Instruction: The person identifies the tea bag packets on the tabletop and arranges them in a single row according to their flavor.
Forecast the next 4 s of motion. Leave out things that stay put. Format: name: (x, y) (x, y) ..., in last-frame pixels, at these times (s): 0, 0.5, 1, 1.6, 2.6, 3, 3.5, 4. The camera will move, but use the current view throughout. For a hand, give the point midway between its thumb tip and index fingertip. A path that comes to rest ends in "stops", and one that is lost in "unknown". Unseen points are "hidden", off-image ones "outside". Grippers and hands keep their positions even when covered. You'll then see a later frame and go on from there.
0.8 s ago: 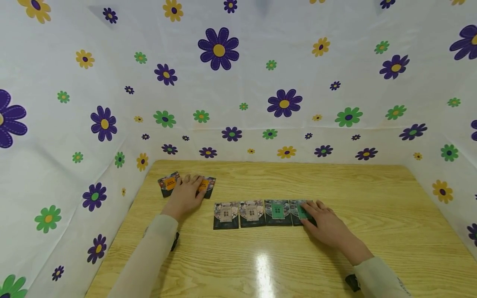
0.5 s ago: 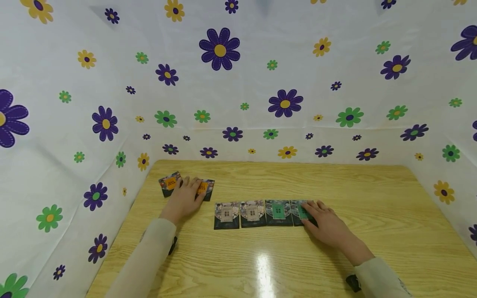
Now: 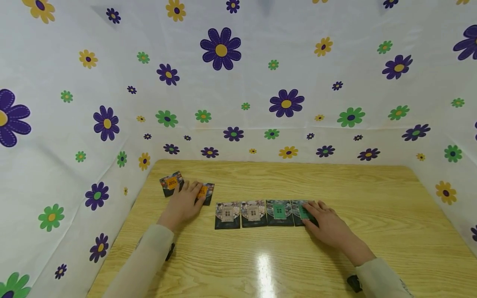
orange and black tea packet: (201, 193) (200, 198) (200, 203) (200, 208) (201, 214) stops
left hand: (206, 188) (206, 193) (205, 198) (206, 203) unknown

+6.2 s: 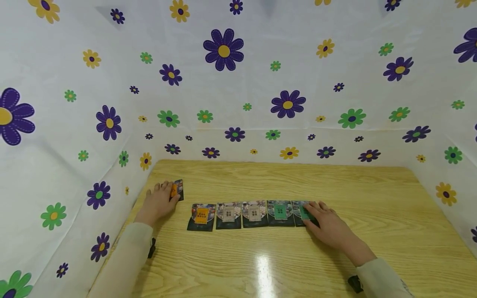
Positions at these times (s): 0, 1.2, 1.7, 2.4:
orange and black tea packet: (171, 191) (171, 207) (171, 212) (174, 214)
left hand: (179, 187) (179, 203) (179, 207) (182, 209)

